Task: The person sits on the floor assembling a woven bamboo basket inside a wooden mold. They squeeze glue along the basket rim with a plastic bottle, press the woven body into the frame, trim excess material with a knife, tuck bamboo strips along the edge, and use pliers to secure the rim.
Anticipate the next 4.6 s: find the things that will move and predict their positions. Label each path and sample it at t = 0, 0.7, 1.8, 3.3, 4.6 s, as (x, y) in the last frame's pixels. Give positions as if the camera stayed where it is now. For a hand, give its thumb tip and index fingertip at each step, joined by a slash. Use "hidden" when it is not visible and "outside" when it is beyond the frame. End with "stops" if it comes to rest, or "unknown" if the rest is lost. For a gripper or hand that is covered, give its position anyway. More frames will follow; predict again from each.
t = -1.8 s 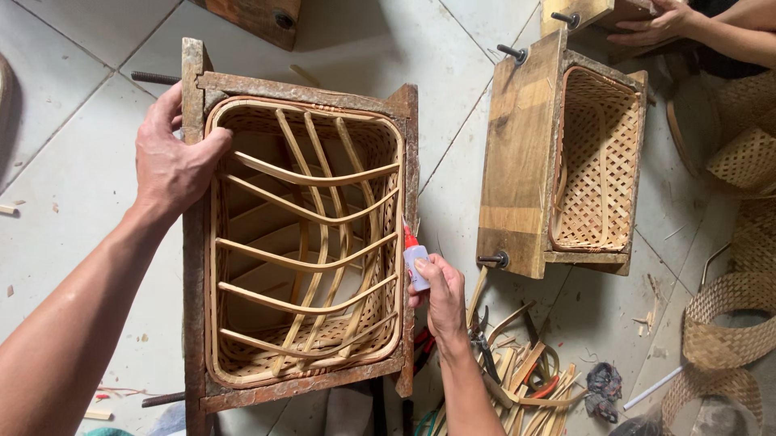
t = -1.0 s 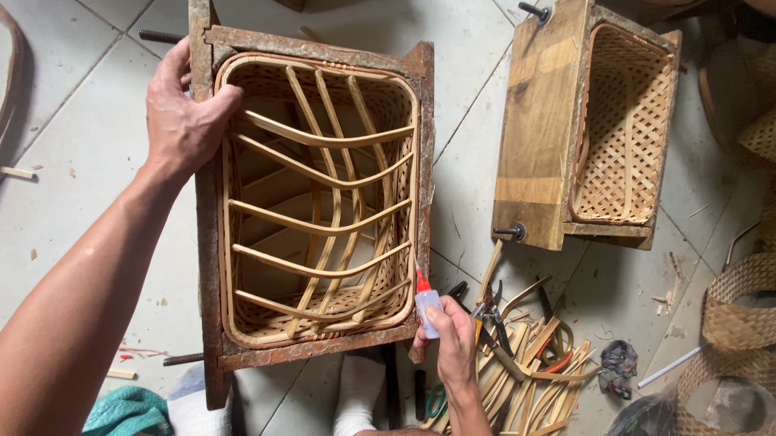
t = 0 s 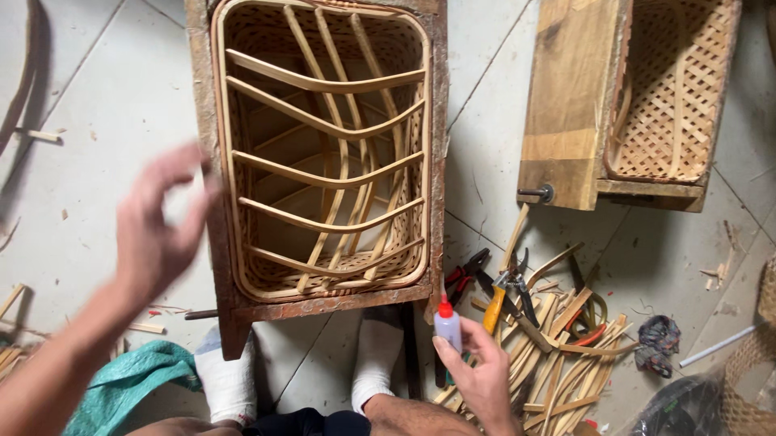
small plastic glue bottle with red cap: (447, 329) (446, 297) (378, 290) (299, 230) (231, 135)
left hand: (215, 189)/(202, 160) (273, 326)/(297, 291) (254, 289)/(231, 235) (242, 278)/(230, 233) (232, 275)/(227, 227)
right hand: (440, 340)/(445, 320) (457, 315)/(455, 282) (395, 308)/(383, 273) (325, 219)/(293, 202) (254, 110)/(212, 108)

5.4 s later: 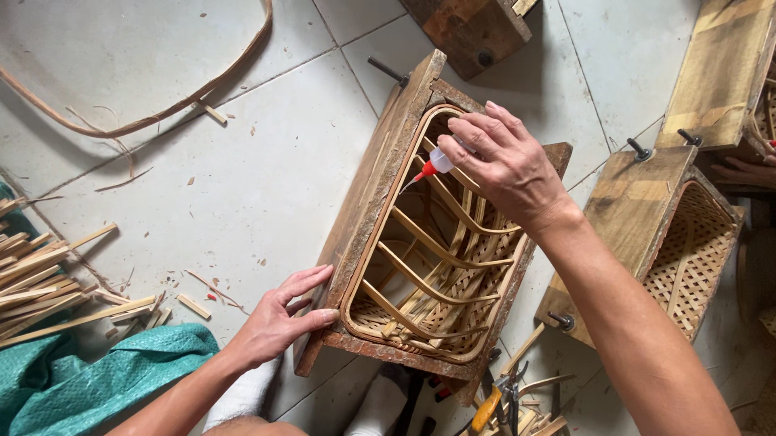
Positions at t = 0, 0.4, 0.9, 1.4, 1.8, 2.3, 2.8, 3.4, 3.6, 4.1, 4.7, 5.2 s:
small plastic glue bottle with red cap: (440, 161) (435, 154) (445, 121) (461, 102) (518, 155) (505, 146) (528, 163) (551, 182) (550, 181) (563, 189) (535, 272) (526, 261)
left hand: (331, 317)/(334, 269) (331, 317)/(335, 270) (331, 318)/(335, 270) (329, 319)/(332, 269) (325, 321)/(328, 276) (323, 323)/(325, 278) (323, 322)/(320, 279) (318, 322)/(314, 279) (315, 321)/(312, 279) (307, 323)/(306, 280) (298, 323)/(299, 279) (287, 320)/(281, 282)
right hand: (457, 156)/(442, 137) (449, 149)/(438, 133) (464, 108)/(453, 97) (476, 89)/(472, 80) (515, 172)/(535, 138) (507, 162)/(520, 134) (528, 176)/(542, 150) (548, 198)/(569, 172) (547, 197)/(565, 170) (562, 201)/(578, 180) (540, 274)/(525, 267) (536, 264)/(515, 263)

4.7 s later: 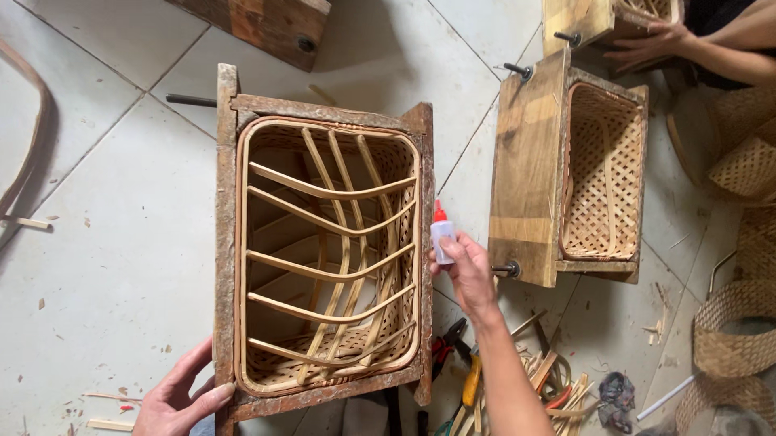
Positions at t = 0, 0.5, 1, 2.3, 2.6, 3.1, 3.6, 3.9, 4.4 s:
small plastic glue bottle with red cap: (443, 237) (435, 227) (437, 206) (434, 315) (434, 335) (431, 364) (433, 407) (441, 398) (437, 389)
left hand: (224, 387)/(216, 340) (217, 387)/(204, 348) (222, 384)/(209, 344) (217, 387)/(208, 345) (217, 387)/(205, 344) (212, 386)/(205, 346) (214, 388)/(209, 352) (242, 410)/(215, 349) (244, 412)/(219, 350)
right hand: (443, 240)/(435, 234) (443, 228)/(429, 232) (445, 202)/(430, 209) (441, 315)/(425, 316) (442, 334)/(428, 335) (439, 363)/(424, 367) (438, 409)/(425, 410) (437, 416)/(447, 383) (446, 405)/(445, 374)

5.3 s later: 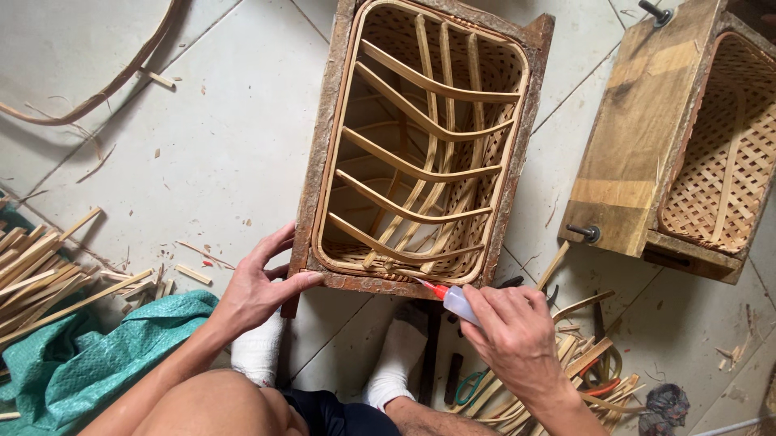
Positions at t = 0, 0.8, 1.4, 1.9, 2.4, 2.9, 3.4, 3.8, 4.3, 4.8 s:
small plastic glue bottle with red cap: (457, 303) (433, 296) (408, 290) (398, 284) (362, 190) (357, 157) (350, 133) (371, 77) (370, 58) outside
left hand: (315, 278)/(298, 221) (313, 270)/(301, 219) (318, 265)/(303, 216) (318, 266)/(304, 216) (313, 244)/(307, 208) stops
right hand: (463, 322)/(468, 286) (440, 315)/(440, 278) (414, 310)/(414, 272) (406, 301)/(403, 265) (392, 179)/(356, 161) (377, 143)/(351, 129) (374, 123)/(342, 108) (392, 60)/(362, 46) (394, 44)/(366, 29) outside

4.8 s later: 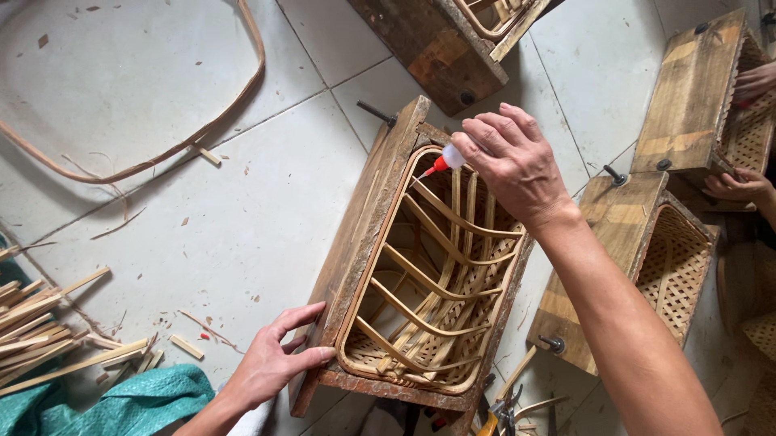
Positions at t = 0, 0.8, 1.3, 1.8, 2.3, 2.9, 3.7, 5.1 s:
small plastic glue bottle with red cap: (452, 156) (513, 184) (490, 183) (520, 190) (527, 203) (542, 214) (505, 298) (492, 419)
left hand: (329, 353)/(325, 306) (325, 350)/(320, 307) (321, 350)/(312, 308) (315, 351)/(307, 310) (310, 353)/(301, 310) (301, 349)/(297, 306) (288, 353)/(282, 318) (308, 363)/(301, 325)
right hand: (474, 147)/(456, 136) (510, 201)/(525, 171) (491, 200)/(503, 170) (523, 205)/(535, 178) (531, 212)/(542, 195) (547, 228)/(555, 210) (517, 300)/(497, 298) (492, 429)/(485, 413)

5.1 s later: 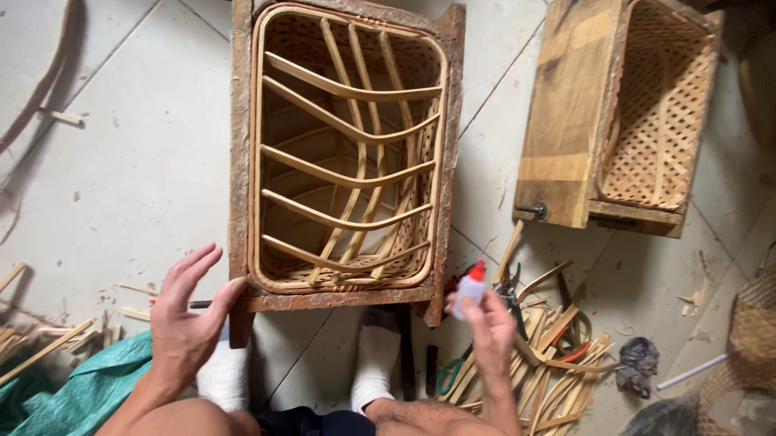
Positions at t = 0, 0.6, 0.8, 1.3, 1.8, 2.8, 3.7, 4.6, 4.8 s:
small plastic glue bottle with red cap: (469, 292) (465, 236) stops
left hand: (235, 285)/(213, 250) (324, 319)/(357, 301) (352, 308)/(370, 285) (356, 303)/(362, 286) (298, 294)/(303, 277) (340, 44)/(346, 17) (341, 41)/(367, 12) (371, 64)/(381, 31) (376, 67)/(378, 42)
right hand: (466, 301)/(461, 288) (452, 229)/(465, 209) (475, 257)/(482, 251) (382, 291)/(385, 281) (378, 283)/(386, 278) (406, 37)/(400, 20) (394, 28)/(395, 31) (414, 62)/(401, 31) (429, 52)/(417, 25)

